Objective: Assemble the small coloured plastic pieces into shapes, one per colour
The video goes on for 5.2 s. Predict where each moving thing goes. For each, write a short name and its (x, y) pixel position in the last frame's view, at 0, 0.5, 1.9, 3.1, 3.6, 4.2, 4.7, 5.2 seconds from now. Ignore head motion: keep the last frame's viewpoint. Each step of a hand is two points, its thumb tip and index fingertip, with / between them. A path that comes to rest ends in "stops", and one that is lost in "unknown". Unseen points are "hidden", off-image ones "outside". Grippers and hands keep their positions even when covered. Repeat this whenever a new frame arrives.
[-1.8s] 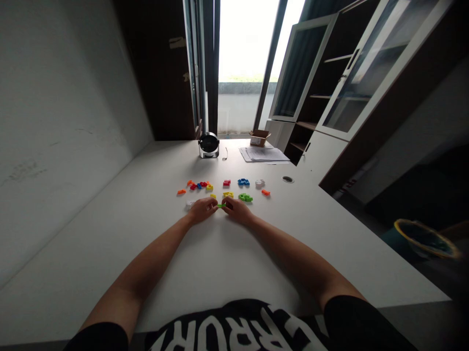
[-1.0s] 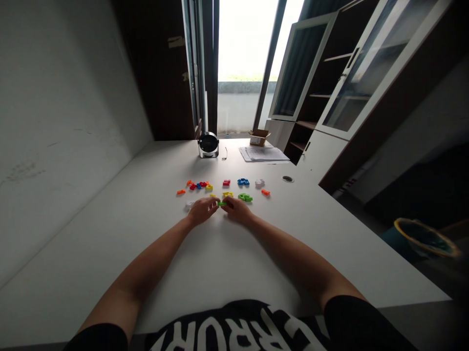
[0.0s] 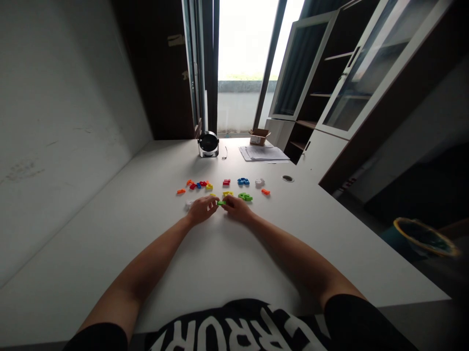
small green plastic piece: (221, 204) (220, 203) (248, 194) hidden hidden hidden hidden hidden
small yellow plastic piece: (213, 196) (213, 196) (213, 192) (222, 191) (220, 192) (222, 197) stops
left hand: (217, 205)/(220, 202) (216, 204)/(219, 202) (213, 204)/(215, 193) (213, 202)/(217, 197) (218, 194)/(221, 190) (218, 200)/(220, 193) (221, 200)/(223, 198) (222, 201)/(222, 199)
right hand: (222, 206)/(225, 206) (223, 206)/(224, 205) (252, 192)/(248, 191) (246, 192)/(242, 191) (245, 192)/(240, 192) (226, 198)/(225, 199) (226, 198)/(227, 200) (226, 199)/(230, 198)

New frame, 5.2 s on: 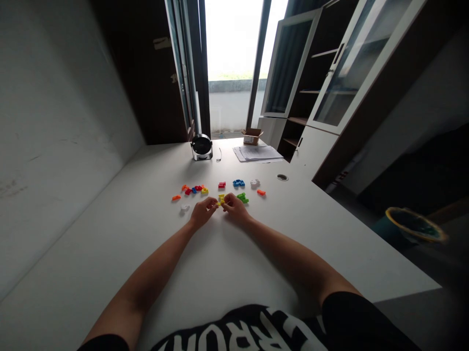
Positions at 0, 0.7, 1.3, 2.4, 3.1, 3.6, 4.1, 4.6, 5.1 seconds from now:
small yellow plastic piece: (220, 204) (219, 203) (219, 203) (218, 203) (226, 196) (224, 200) (223, 201) (220, 202) (218, 208)

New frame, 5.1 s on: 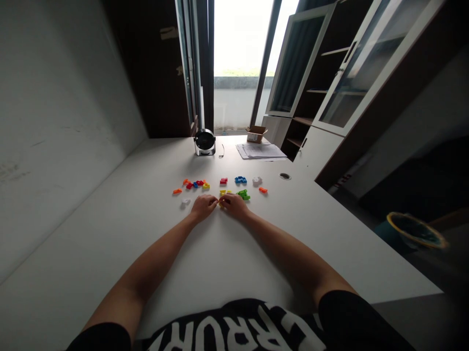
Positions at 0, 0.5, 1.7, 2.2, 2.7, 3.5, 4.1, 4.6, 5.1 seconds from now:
small yellow plastic piece: (206, 185) (206, 185) (206, 185) (206, 185) (206, 185) (206, 185) (206, 185) (207, 187) (208, 195)
left hand: (217, 202)/(218, 204) (210, 198)/(211, 201) (216, 203)/(218, 200) (221, 209)/(223, 200) (221, 209)/(223, 202) (220, 208)/(224, 202) (217, 205)/(220, 200) (210, 197)/(211, 193) (208, 198)/(211, 197)
right hand: (221, 202)/(220, 202) (220, 205)/(220, 202) (227, 197)/(225, 192) (227, 197)/(226, 194) (226, 198)/(225, 195) (228, 197)/(226, 195) (227, 197)/(227, 196) (226, 197)/(226, 198) (226, 198)/(225, 199)

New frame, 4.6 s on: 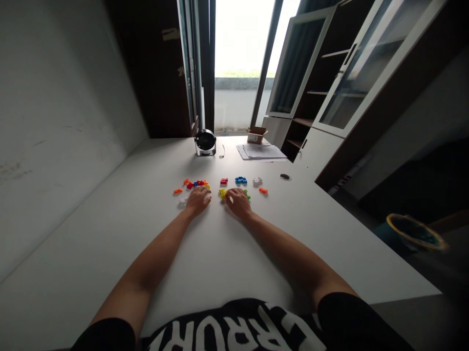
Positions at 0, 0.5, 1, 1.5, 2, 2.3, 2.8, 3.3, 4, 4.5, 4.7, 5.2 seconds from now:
small yellow plastic piece: (207, 187) (209, 196) (210, 195) (219, 198) stops

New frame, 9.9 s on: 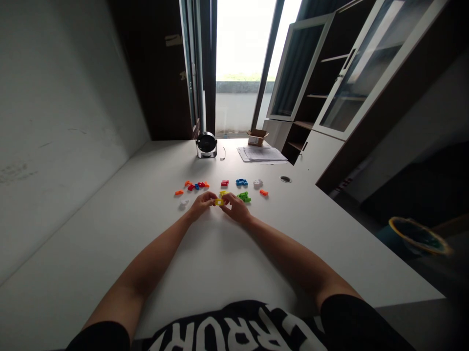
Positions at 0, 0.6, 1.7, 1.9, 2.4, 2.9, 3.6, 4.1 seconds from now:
right hand: (222, 206)/(222, 201) (222, 205)/(221, 201) (223, 203)/(222, 200) (227, 200)/(225, 200) (219, 216)/(217, 215) (220, 210)/(219, 210) stops

